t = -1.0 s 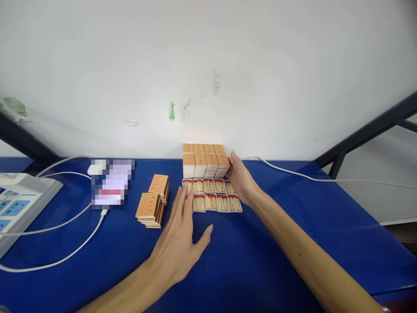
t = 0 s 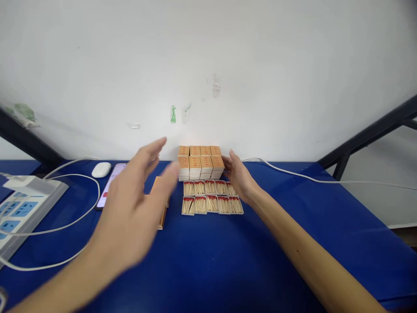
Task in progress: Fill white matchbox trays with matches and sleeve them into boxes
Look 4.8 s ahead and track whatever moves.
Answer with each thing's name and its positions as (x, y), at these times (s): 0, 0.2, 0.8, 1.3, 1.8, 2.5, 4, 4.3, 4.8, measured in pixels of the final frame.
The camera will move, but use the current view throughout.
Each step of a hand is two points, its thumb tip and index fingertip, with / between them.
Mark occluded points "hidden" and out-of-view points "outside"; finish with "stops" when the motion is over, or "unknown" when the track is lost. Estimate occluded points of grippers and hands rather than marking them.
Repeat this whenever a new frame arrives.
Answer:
orange matchbox sleeve: (148, 207) (148, 207) (148, 207) (148, 207) (148, 207) (148, 207) (201, 262) (200, 262) (196, 265)
white tray of matches: (236, 205) (236, 205) (236, 205) (236, 205) (236, 205) (236, 205) (250, 227) (237, 240) (223, 267)
left hand: (179, 166)/(170, 145) (171, 136)/(173, 147) (183, 136)/(196, 159) (188, 146)/(188, 153) (183, 140)/(191, 163) (179, 141)/(171, 145) (196, 277)/(201, 244) (200, 273)/(203, 241) (197, 276)/(196, 239)
right hand: (229, 149)/(211, 153) (226, 148)/(208, 151) (223, 147)/(206, 148) (225, 147)/(207, 149) (226, 151)/(206, 154) (237, 159)/(222, 160) (248, 237)/(257, 221) (245, 251)/(242, 238) (234, 276)/(226, 257)

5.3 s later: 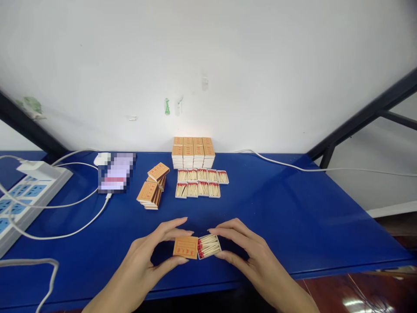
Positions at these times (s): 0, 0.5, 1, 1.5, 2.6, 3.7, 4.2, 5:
orange matchbox sleeve: (186, 247) (186, 248) (188, 249) (189, 252) (191, 263) (190, 264) (199, 276) (230, 256)
white tray of matches: (209, 246) (210, 246) (212, 247) (215, 251) (221, 263) (222, 265) (224, 273) hidden
left hand: (184, 253)/(185, 219) (184, 256)/(184, 220) (185, 258)/(185, 225) (187, 264)/(185, 229) (196, 274)/(192, 238) (196, 273)/(188, 243) (210, 295)/(202, 252) (194, 236)/(189, 204)
right hand: (219, 251)/(208, 232) (223, 254)/(207, 229) (234, 256)/(206, 245) (239, 261)/(210, 244) (227, 276)/(215, 267) (228, 276)/(215, 264) (232, 282)/(219, 276) (222, 283)/(222, 241)

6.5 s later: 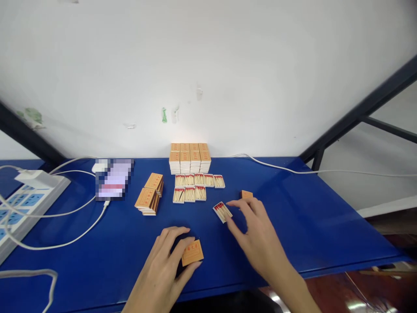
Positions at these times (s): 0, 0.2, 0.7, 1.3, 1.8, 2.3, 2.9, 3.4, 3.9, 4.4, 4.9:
orange matchbox sleeve: (192, 253) (192, 247) (189, 242) (191, 255) (191, 258) (193, 259) (199, 276) (204, 299) (203, 298) (255, 198) (249, 197)
white tray of matches: (222, 212) (225, 211) (215, 241) (213, 255) (209, 259) (212, 258) (217, 285) hidden hidden hidden hidden
left hand: (196, 256)/(198, 240) (194, 252)/(197, 234) (192, 249)/(196, 231) (193, 263)/(202, 244) (196, 268)/(206, 243) (198, 271)/(206, 242) (209, 283)/(213, 266) outside/(209, 234) outside/(210, 238) (142, 207)/(132, 197) (151, 199)/(140, 194)
right hand: (230, 214)/(229, 205) (222, 217)/(223, 200) (219, 253)/(207, 229) (224, 264)/(205, 247) (229, 267)/(205, 253) (235, 268)/(208, 253) (213, 309)/(204, 266) outside/(184, 282) outside/(186, 284) (250, 204)/(249, 187) (242, 202)/(240, 186)

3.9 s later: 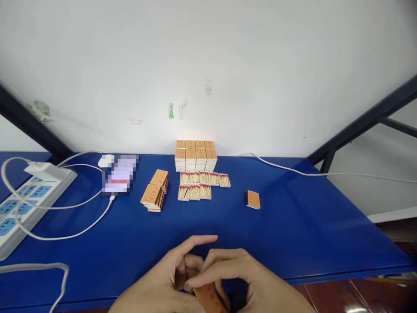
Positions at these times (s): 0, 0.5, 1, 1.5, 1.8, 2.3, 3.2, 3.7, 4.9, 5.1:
orange matchbox sleeve: (210, 298) (262, 198) (255, 197) stops
orange matchbox sleeve: (150, 194) (150, 194) (151, 194) (194, 230) (197, 247) (194, 244) (193, 244) (194, 253) (207, 277) (208, 297)
white tray of matches: (224, 180) (224, 180) (224, 180) (224, 179) (225, 187) (227, 209) (220, 246) (214, 255) (227, 293) outside
left hand: outside/(215, 237) (147, 202)/(138, 192) (156, 195)/(145, 189) (190, 237)/(192, 221) (195, 254)/(200, 235) (192, 251)/(196, 229) (192, 249)/(189, 224) (195, 259)/(191, 229) (208, 290)/(204, 231) (206, 312)/(198, 213)
right hand: outside/(191, 282) (256, 204)/(255, 187) (248, 201)/(246, 186) (233, 191)/(227, 184) (234, 197)/(225, 192) (237, 218)/(232, 208) (220, 254)/(206, 234) (222, 263)/(204, 244) (216, 312)/(206, 265) outside/(196, 290)

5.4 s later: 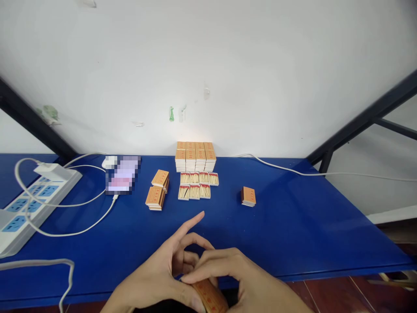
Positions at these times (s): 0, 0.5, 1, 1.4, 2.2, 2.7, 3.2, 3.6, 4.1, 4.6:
orange matchbox sleeve: (210, 296) (218, 286) (253, 194) stops
orange matchbox sleeve: (154, 196) (154, 196) (154, 196) (153, 195) (194, 240) (187, 235) (191, 241) (190, 250) (194, 249) (199, 253)
white tray of matches: (205, 191) (205, 191) (205, 191) (205, 191) (220, 210) (216, 210) (210, 245) (209, 254) (210, 252) (218, 260)
left hand: outside/(201, 214) (205, 265)/(201, 210) (162, 199)/(149, 189) (157, 196)/(146, 190) (197, 251)/(204, 229) (194, 239)/(190, 225) (198, 248)/(195, 224) (198, 258)/(196, 225) (203, 256)/(199, 226) (208, 263)/(202, 226)
right hand: outside/(183, 282) outside/(202, 260) (246, 200)/(244, 184) (238, 196)/(234, 184) (231, 210)/(225, 206) (224, 219)/(213, 207) (222, 254)/(201, 239) (234, 262)/(198, 249) (232, 263)/(201, 243) (220, 268)/(205, 240)

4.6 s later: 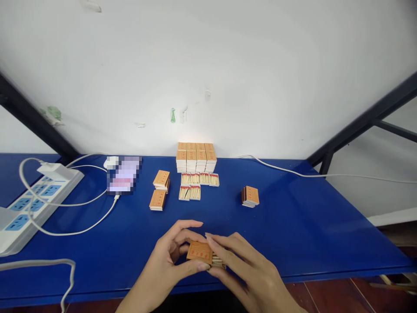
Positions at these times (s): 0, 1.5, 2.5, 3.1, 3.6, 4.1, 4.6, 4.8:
orange matchbox sleeve: (199, 253) (258, 193) (254, 192) stops
orange matchbox sleeve: (158, 199) (158, 199) (190, 237) (188, 234) (186, 232) (188, 246) (188, 255) (196, 254)
white tray of matches: (195, 193) (195, 193) (198, 199) (207, 209) (210, 228) (209, 250) (208, 256) (213, 253)
left hand: (208, 263)/(203, 226) (164, 201)/(152, 191) (191, 247)/(196, 227) (191, 241)/(197, 224) (191, 238)/(187, 222) (195, 254)/(193, 226) (196, 264)/(198, 225) (204, 263)/(204, 227)
right hand: (220, 268)/(206, 240) (253, 197)/(250, 182) (208, 221)/(194, 210) (206, 211)/(206, 200) (217, 236)/(203, 221) (220, 258)/(199, 246) (216, 263)/(195, 253) (215, 265)/(196, 249)

